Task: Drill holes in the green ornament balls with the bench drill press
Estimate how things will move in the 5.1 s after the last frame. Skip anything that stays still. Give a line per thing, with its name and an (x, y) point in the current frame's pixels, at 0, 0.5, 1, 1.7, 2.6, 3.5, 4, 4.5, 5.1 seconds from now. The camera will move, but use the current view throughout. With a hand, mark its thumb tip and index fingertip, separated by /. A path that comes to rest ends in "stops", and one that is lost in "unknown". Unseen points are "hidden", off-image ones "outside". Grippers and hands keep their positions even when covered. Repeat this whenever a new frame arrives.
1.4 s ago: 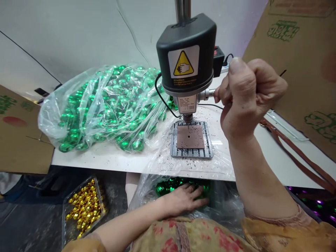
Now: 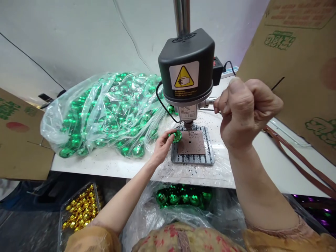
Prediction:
green faceted ornament ball: (176, 137) (186, 136) (186, 136) (190, 139) (191, 138) (186, 145) hidden hidden hidden
left hand: (174, 134)/(177, 132) (188, 142)/(187, 130) (190, 141)/(183, 128) (195, 144)/(188, 133) (196, 144)/(189, 133) (192, 150)/(184, 139) (185, 214)/(193, 196) (166, 146)/(170, 145) (159, 125)/(159, 120)
right hand: (231, 81)/(238, 113) (229, 85)/(233, 117) (231, 85)/(233, 117) (228, 73)/(232, 110) (224, 108)/(233, 133) (232, 63)/(243, 95) (230, 69)/(241, 101) (228, 75)/(233, 106) (227, 81)/(234, 113)

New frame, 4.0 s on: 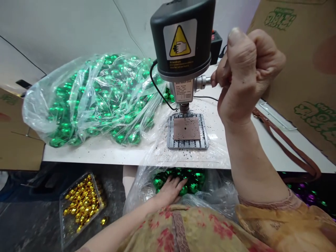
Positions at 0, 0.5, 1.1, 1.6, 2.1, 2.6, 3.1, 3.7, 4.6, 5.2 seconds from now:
green faceted ornament ball: hidden hidden hidden (153, 109) (174, 121) (180, 123) (181, 123) (185, 126) stops
drill press feed lever: (213, 81) (210, 77) (211, 73) (211, 76) (213, 76) (215, 73) (215, 72) (215, 74) (212, 82) (212, 85)
left hand: (180, 195)/(187, 179) (161, 133)/(165, 132) (154, 113)/(153, 108) (159, 109)/(157, 101) (175, 119)/(173, 115) (183, 123)/(179, 115) (184, 124)/(180, 116) (189, 130)/(184, 119) stops
right hand: (229, 35)/(237, 72) (226, 43)/(229, 80) (225, 50)/(230, 89) (226, 52)/(229, 91) (230, 47)/(226, 89) (232, 46)/(230, 90) (229, 23)/(230, 75) (227, 38)/(228, 84) (220, 82)/(227, 110) (214, 97)/(225, 118)

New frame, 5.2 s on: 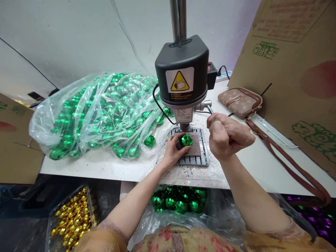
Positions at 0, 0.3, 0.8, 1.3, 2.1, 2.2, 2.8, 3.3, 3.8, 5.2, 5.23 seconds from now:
green faceted ornament ball: (186, 141) (184, 141) (204, 200) hidden hidden hidden hidden hidden hidden hidden hidden
green faceted ornament ball: (150, 141) (150, 141) (150, 141) (150, 141) (166, 138) (169, 139) (180, 136) (184, 138) (187, 139) stops
left hand: (189, 145)/(185, 133) (188, 145)/(182, 135) (204, 211)/(208, 195) (197, 194)/(200, 194) (162, 133)/(165, 129) (167, 134)/(168, 129) (182, 138)/(178, 129) (190, 143)/(183, 132) stops
right hand: (213, 122)/(225, 141) (222, 79)/(225, 114) (236, 81)/(233, 106) (228, 79)/(226, 113) (226, 82)/(224, 117) (225, 84)/(223, 118) (225, 84)/(225, 118) (224, 85)/(225, 117) (224, 76)/(227, 113) (221, 109)/(225, 134) (220, 110)/(225, 134)

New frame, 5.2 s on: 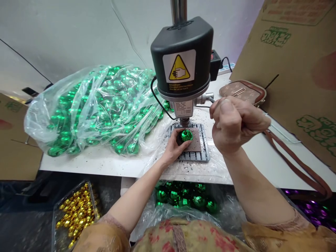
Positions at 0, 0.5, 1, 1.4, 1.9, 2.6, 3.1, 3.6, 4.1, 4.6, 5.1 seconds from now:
green faceted ornament ball: (186, 136) (186, 136) (185, 150) (205, 201) hidden hidden hidden hidden hidden hidden hidden
green faceted ornament ball: hidden hidden hidden hidden hidden hidden (162, 132) (174, 132) (182, 133) (184, 133) (186, 136)
drill press feed lever: (213, 102) (213, 103) (214, 99) (215, 101) (216, 100) (214, 95) (214, 97) (217, 96) stops
left hand: (191, 140)/(184, 130) (192, 140)/(184, 130) (190, 154)/(180, 143) (205, 208)/(209, 191) (193, 193)/(200, 194) (163, 117)/(165, 114) (158, 125)/(162, 124) (176, 132)/(169, 127) (183, 134)/(177, 126) (185, 135)/(181, 124) (190, 141)/(183, 130)
right hand: (224, 102)/(228, 129) (217, 115)/(229, 134) (228, 44)/(241, 86) (227, 53)/(243, 92) (233, 53)/(232, 99) (227, 64)/(228, 106) (230, 65)/(227, 108) (236, 61)/(228, 106) (236, 61)/(228, 108) (237, 63)/(230, 109) (234, 67)/(230, 108)

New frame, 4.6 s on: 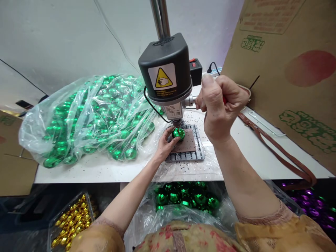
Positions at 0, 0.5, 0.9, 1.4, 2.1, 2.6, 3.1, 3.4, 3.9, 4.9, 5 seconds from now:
green faceted ornament ball: (178, 134) (180, 137) (181, 137) (181, 138) (181, 138) (181, 137) (171, 193) (156, 203) (150, 205) stops
green faceted ornament ball: hidden hidden hidden hidden hidden hidden hidden hidden hidden (152, 125) (157, 130)
left hand: (180, 136)/(175, 127) (185, 142)/(178, 132) (186, 143)/(179, 132) (185, 143)/(179, 132) (185, 143)/(179, 132) (185, 143)/(178, 132) (174, 199)/(171, 181) (151, 208)/(157, 197) (152, 146)/(159, 146) (149, 122)/(149, 120) (151, 125)/(154, 125)
right hand: (203, 73)/(210, 109) (202, 77)/(210, 109) (200, 65)/(212, 102) (203, 94)/(211, 121) (201, 109)/(213, 129) (201, 109)/(211, 130) (207, 69)/(213, 94) (207, 73)/(215, 101) (203, 77)/(208, 106) (201, 83)/(210, 111) (202, 82)/(210, 110)

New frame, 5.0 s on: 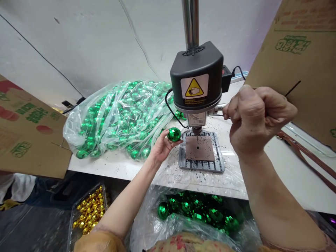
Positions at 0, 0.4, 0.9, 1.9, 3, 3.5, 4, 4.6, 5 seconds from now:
green faceted ornament ball: (174, 134) (187, 141) (198, 140) (202, 142) (200, 143) (200, 145) (184, 215) (164, 213) (164, 213)
drill press feed lever: (224, 109) (226, 109) (228, 108) (226, 108) (225, 112) (225, 112) (226, 116) (225, 112) (226, 112)
left hand: (170, 128)/(172, 128) (188, 142)/(183, 133) (195, 143)/(192, 134) (202, 148)/(197, 136) (203, 148)/(197, 137) (203, 148)/(198, 137) (180, 219)/(187, 205) (170, 150)/(178, 148) (161, 136)/(163, 133)
right hand: (237, 90)/(243, 121) (242, 88)/(242, 119) (242, 89)/(242, 120) (239, 84)/(243, 118) (233, 118)/(245, 140) (234, 109)/(241, 135) (248, 77)/(252, 105) (241, 79)/(249, 112) (243, 85)/(241, 115)

